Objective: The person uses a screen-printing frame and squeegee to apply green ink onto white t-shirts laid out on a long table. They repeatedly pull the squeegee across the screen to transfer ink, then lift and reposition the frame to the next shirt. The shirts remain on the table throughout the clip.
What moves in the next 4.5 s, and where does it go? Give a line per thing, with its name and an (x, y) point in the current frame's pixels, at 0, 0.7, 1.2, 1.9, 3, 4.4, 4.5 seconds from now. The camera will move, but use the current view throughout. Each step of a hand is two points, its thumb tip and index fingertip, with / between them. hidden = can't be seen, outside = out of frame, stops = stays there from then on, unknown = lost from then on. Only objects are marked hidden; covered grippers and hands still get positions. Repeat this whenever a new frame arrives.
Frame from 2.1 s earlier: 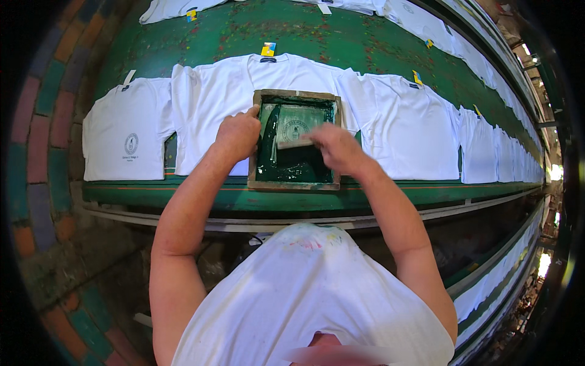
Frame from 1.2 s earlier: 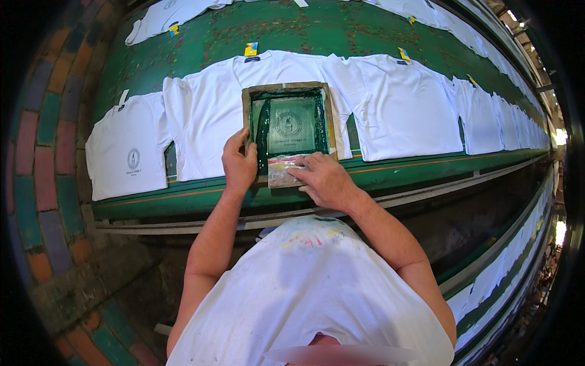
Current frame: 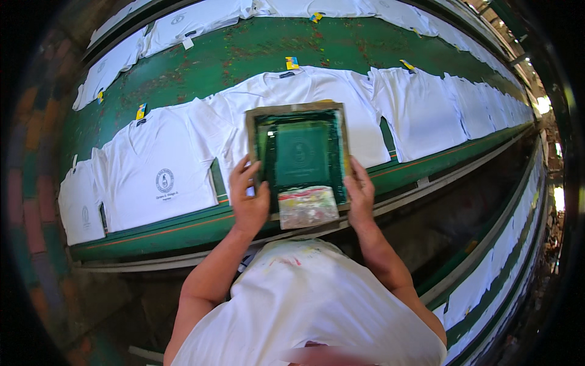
wooden screen-printing frame: (299, 159) (339, 144) (334, 142) (333, 142) (338, 140) (325, 141) (325, 141)
paint-stained squeegee: (307, 207) (351, 185) (349, 181) (346, 181) (347, 167) (343, 152) (335, 131)
left hand: (263, 185)/(258, 165) (310, 169)/(313, 157) (308, 167)/(308, 157) (305, 165)/(306, 161) (294, 133)/(301, 100) (282, 136)/(296, 104) (283, 135)/(297, 104)
right hand: (346, 177)/(348, 158) (377, 161)/(381, 143) (370, 161)/(374, 142) (367, 160)/(372, 142) (367, 173)/(356, 162) (361, 148)/(347, 144) (356, 130)/(341, 125)

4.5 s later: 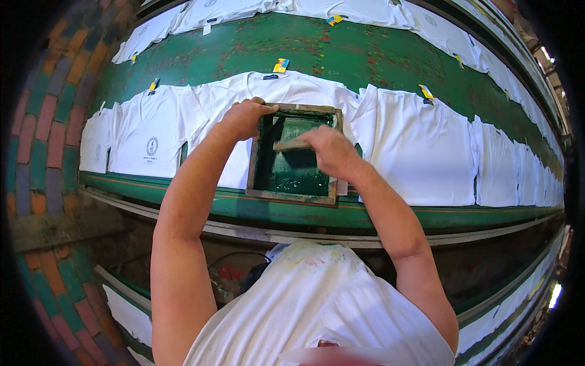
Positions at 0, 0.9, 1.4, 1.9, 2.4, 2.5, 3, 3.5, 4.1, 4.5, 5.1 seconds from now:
wooden screen-printing frame: (295, 152) (298, 152) (300, 150) (299, 150) (297, 150) (296, 151) (416, 173) (452, 183) (440, 173) stops
paint-stained squeegee: (293, 145) (299, 155) (293, 165) (292, 189) (295, 195) (295, 195) (409, 214) (447, 217) (440, 206) stops
left hand: (253, 134)/(276, 108) (255, 137)/(279, 109) (259, 133)/(277, 105) (263, 153)/(262, 136) (253, 165)/(261, 154) (254, 165)/(260, 153) (380, 180)/(386, 169) (428, 192)/(435, 185) (416, 184)/(421, 178) (415, 184)/(419, 179) (411, 180)/(414, 176)
right hand: (319, 149)/(303, 140) (319, 155)/(301, 147) (315, 172)/(296, 160) (304, 206)/(296, 187) (335, 177)/(345, 156) (333, 178)/(343, 157) (442, 200)/(446, 185) (471, 206)/(471, 194) (457, 195)/(460, 181) stops

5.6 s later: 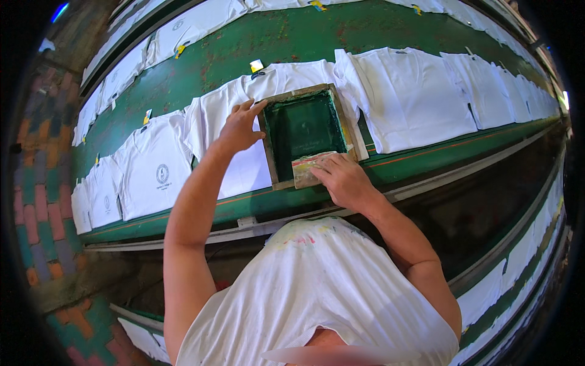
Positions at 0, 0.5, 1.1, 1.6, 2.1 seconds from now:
paint-stained squeegee: (314, 169) (319, 157) (302, 120) (313, 169) (297, 104)
left hand: (261, 135)/(265, 102) (271, 133)/(280, 99) (264, 133)/(275, 102) stops
right hand: (326, 183)/(314, 170) (336, 154)/(323, 151) (319, 123)/(303, 117) (328, 173)/(315, 166) (318, 105)/(300, 99)

